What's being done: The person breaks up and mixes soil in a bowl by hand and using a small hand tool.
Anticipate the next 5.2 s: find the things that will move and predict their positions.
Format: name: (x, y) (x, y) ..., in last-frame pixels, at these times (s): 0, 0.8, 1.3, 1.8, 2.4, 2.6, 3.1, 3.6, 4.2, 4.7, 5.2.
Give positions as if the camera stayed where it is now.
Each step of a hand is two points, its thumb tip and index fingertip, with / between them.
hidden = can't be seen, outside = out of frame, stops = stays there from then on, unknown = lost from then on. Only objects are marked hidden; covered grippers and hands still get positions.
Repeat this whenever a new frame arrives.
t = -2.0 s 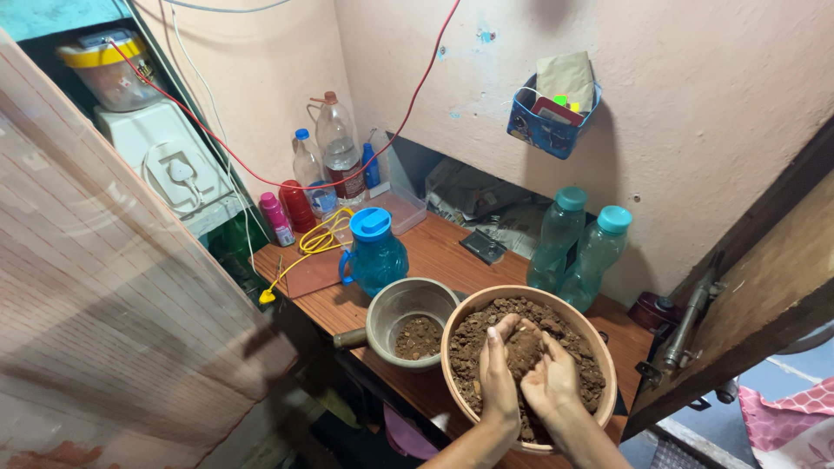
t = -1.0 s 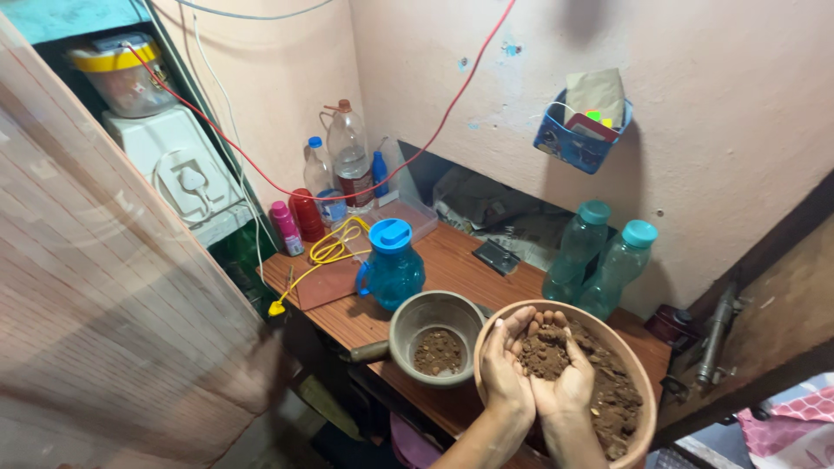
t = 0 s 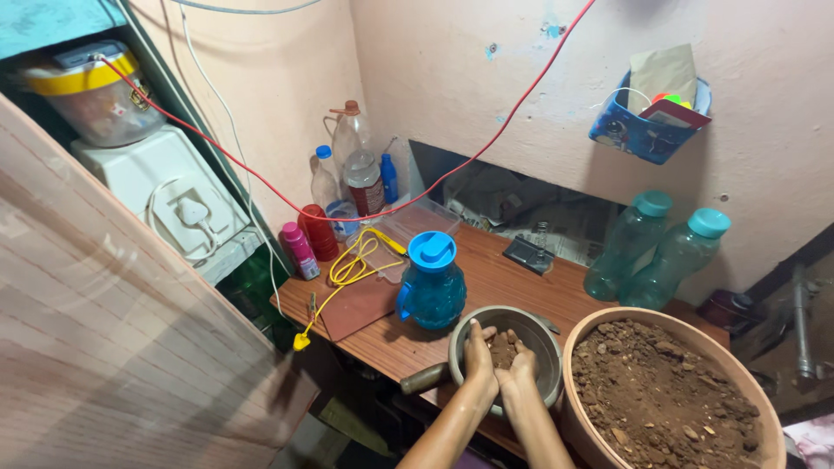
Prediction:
handful of brown soil: (503, 348) (499, 361) (496, 370) (496, 370) (496, 370) (496, 370) (496, 370) (496, 370) (496, 370) (496, 370) hidden
left hand: (471, 318)/(498, 324) (466, 307)/(484, 309) (558, 315)/(582, 305) (592, 341)/(592, 324) (592, 342)/(588, 328) (593, 342)/(589, 327) (603, 341)/(592, 330) (596, 340)/(589, 329) (595, 337)/(585, 327) (607, 337)/(588, 320) (600, 337)/(573, 310)
right hand: (518, 337)/(508, 327) (523, 323)/(502, 321) (626, 332)/(593, 314) (641, 339)/(622, 324) (625, 350)/(608, 322) (630, 361)/(608, 334) (634, 350)/(600, 336) (634, 348)/(596, 340) (620, 337)/(601, 323) (604, 325)/(605, 326) (631, 355)/(590, 342)

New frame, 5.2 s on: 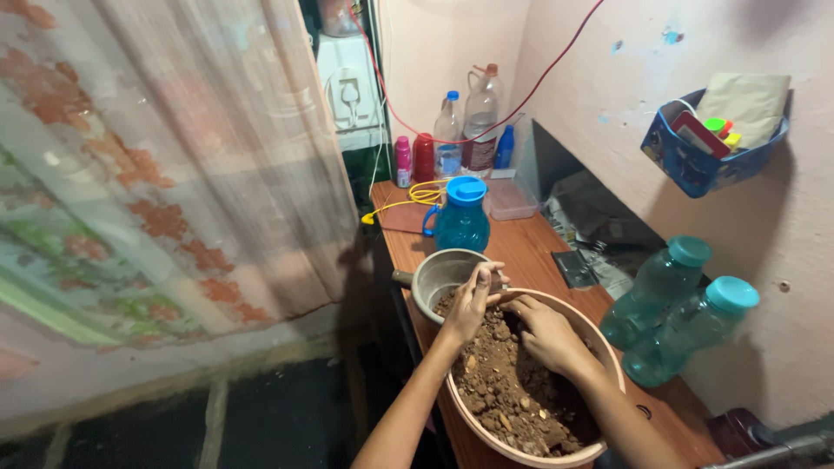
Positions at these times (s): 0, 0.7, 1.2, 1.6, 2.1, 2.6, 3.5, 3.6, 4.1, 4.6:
left hand: (480, 268)/(499, 263) (471, 267)/(499, 268) (474, 271)/(505, 277) (480, 272)/(510, 284) (477, 272)/(509, 283) (485, 277)/(511, 288) (403, 248)/(440, 254) (399, 252)/(435, 258) (392, 255)/(427, 259) (424, 261)/(462, 263)
right hand: (531, 334)/(506, 304) (477, 363)/(473, 333) (479, 359)/(479, 327) (473, 359)/(473, 332) (478, 351)/(486, 342) (539, 292)/(529, 318) (460, 232)/(461, 244) (450, 245)/(450, 262) (440, 280)/(450, 281) (510, 275)/(503, 289)

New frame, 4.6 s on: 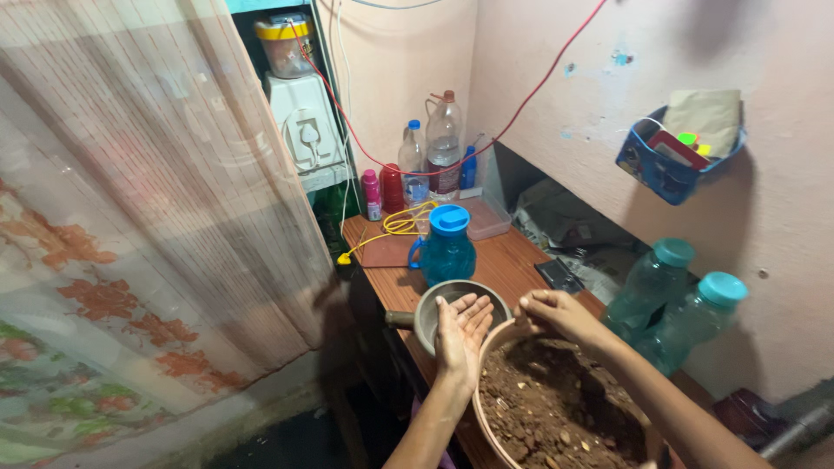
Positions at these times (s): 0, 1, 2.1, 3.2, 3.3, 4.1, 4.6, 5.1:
left hand: (437, 301)/(473, 296) (485, 298)/(517, 299) (535, 362)/(546, 337) (506, 317)/(531, 325) (515, 327)/(546, 327) (447, 269)/(470, 270) (425, 271)/(445, 287) (507, 301)/(511, 303)
right hand: (526, 301)/(520, 316) (517, 385)/(531, 349) (519, 383)/(529, 386) (573, 315)/(577, 333) (576, 322)/(582, 338) (474, 257)/(470, 268) (444, 277)/(443, 296) (519, 296)/(512, 314)

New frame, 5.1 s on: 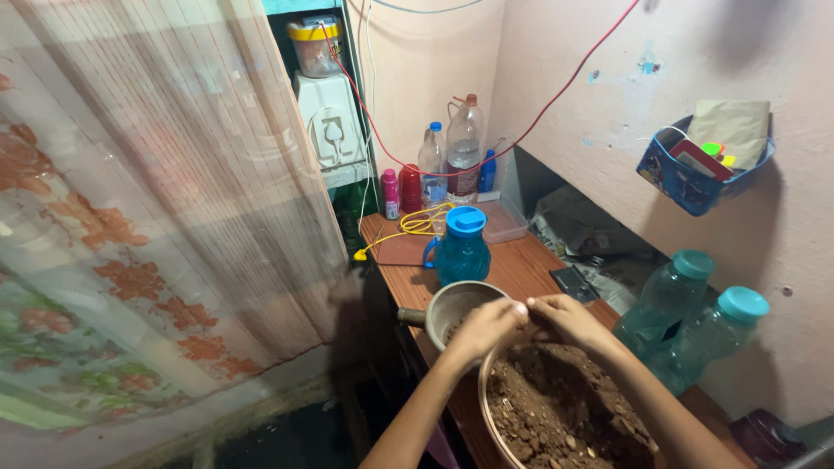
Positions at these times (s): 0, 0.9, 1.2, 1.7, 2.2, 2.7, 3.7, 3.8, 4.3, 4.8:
handful of brown soil: hidden hidden hidden (551, 372) (595, 368) (581, 390) (502, 286) (489, 288) (471, 342) (471, 342)
left hand: (517, 307)/(521, 309) (493, 363)/(521, 344) (492, 363)/(520, 345) (495, 362)/(522, 346) (505, 360)/(521, 346) (516, 358)/(545, 342) (469, 270)/(496, 261) (459, 271)/(488, 265) (446, 281)/(468, 306) (488, 286)/(499, 295)
right hand: (530, 303)/(521, 321) (518, 386)/(523, 385) (512, 378)/(522, 388) (540, 336)/(553, 364) (579, 326)/(591, 346) (585, 358)/(581, 352) (519, 269)/(509, 264) (502, 267)/(489, 266) (465, 316)/(462, 319) (505, 291)/(497, 298)

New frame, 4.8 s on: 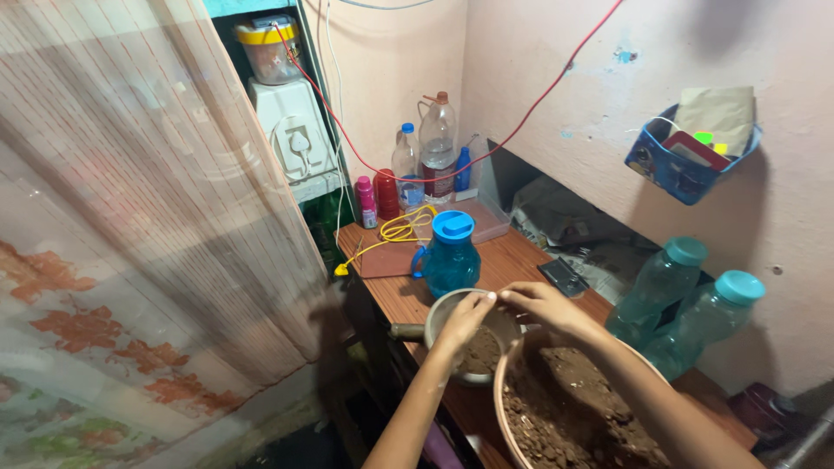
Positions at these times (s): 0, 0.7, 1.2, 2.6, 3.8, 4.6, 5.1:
left hand: (489, 292)/(500, 299) (549, 335)/(567, 341) (531, 329)/(554, 340) (527, 325)/(551, 336) (515, 327)/(545, 334) stops
right hand: (507, 295)/(498, 302) (633, 454)/(616, 402) (577, 413)/(560, 372) outside/(642, 446) (556, 391)/(550, 350) (604, 369)/(584, 363) (579, 428)/(572, 394)

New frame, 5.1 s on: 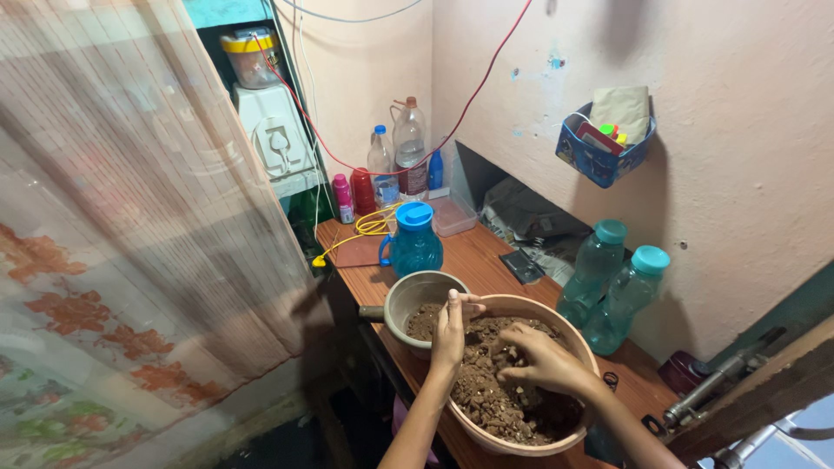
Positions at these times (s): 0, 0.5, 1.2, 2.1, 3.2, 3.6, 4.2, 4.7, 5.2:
left hand: (450, 293)/(478, 302) (457, 294)/(483, 307) (461, 296)/(486, 310) (448, 292)/(478, 304) (446, 291)/(476, 300) (448, 292)/(477, 303) (449, 291)/(477, 302) (501, 342)/(498, 325) (497, 341)/(493, 324)
right hand: (500, 378)/(498, 352) (502, 326)/(488, 326) (504, 323)/(497, 334) (497, 342)/(486, 329) (507, 373)/(495, 346) (506, 340)/(493, 334) (507, 326)/(489, 324) (506, 326)/(494, 340) (502, 331)/(490, 335)

